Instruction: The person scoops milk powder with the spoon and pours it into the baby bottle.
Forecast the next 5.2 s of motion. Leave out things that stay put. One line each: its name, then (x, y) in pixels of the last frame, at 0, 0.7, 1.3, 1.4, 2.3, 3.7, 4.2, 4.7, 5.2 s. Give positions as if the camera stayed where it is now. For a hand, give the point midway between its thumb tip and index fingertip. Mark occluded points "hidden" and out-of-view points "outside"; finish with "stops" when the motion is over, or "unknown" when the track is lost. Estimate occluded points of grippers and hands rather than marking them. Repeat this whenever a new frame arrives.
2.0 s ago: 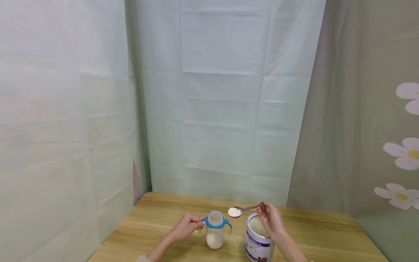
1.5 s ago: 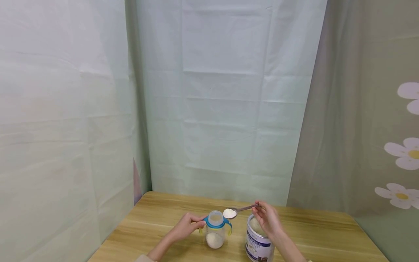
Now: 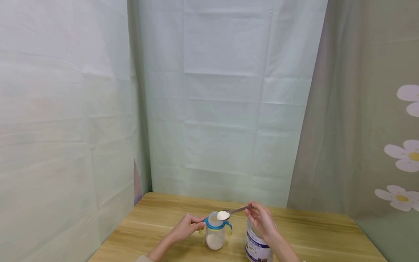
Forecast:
metal spoon: (233, 212) (229, 210) (226, 210) (226, 210) (224, 214) (221, 219) (224, 216) (227, 213) (227, 215)
right hand: (243, 204) (236, 202) (229, 202) (228, 203) (221, 209) (217, 224) (223, 213) (232, 207) (235, 209)

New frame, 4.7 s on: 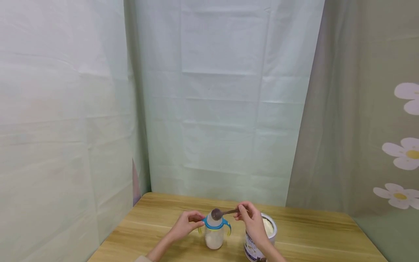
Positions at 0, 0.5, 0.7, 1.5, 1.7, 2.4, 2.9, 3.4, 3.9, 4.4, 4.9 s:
metal spoon: (226, 213) (226, 214) (226, 214) (230, 214) (231, 213) (236, 213) (238, 214) (240, 212) (244, 211) (247, 212) (250, 211)
right hand: (230, 206) (233, 208) (233, 210) (237, 214) (239, 213) (245, 214) (246, 214) (249, 212) (253, 212) (255, 212) (260, 210)

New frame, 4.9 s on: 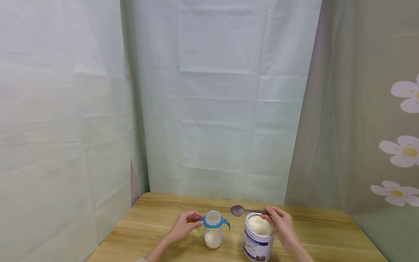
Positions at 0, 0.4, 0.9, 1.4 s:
right hand: (259, 209) (261, 207) (263, 206) (267, 205)

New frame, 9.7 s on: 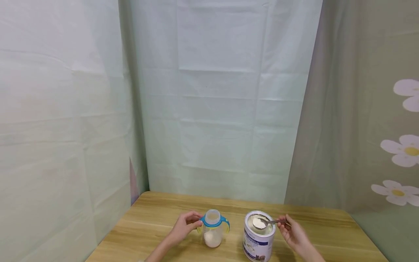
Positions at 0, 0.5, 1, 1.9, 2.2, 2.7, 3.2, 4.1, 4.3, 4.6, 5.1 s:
metal spoon: (269, 222) (270, 222) (271, 218) (269, 216) (268, 216) (266, 215) (265, 215) (264, 212) (264, 212) stops
right hand: (278, 217) (279, 217) (281, 215) (279, 213) (278, 212) (276, 211) (275, 210) (274, 208) (273, 208) stops

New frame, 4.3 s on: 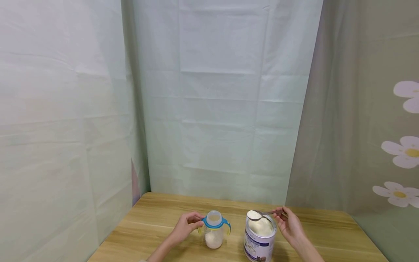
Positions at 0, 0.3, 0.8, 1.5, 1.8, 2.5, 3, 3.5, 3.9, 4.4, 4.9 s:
metal spoon: (264, 213) (263, 213) (261, 213) (260, 212) (260, 212) (257, 212) (254, 212) (252, 211) (250, 211) (247, 211) (245, 211)
right hand: (274, 209) (272, 208) (271, 208) (269, 207) (269, 207) (266, 206) (263, 206) (261, 206) (258, 206) (256, 207) (254, 207)

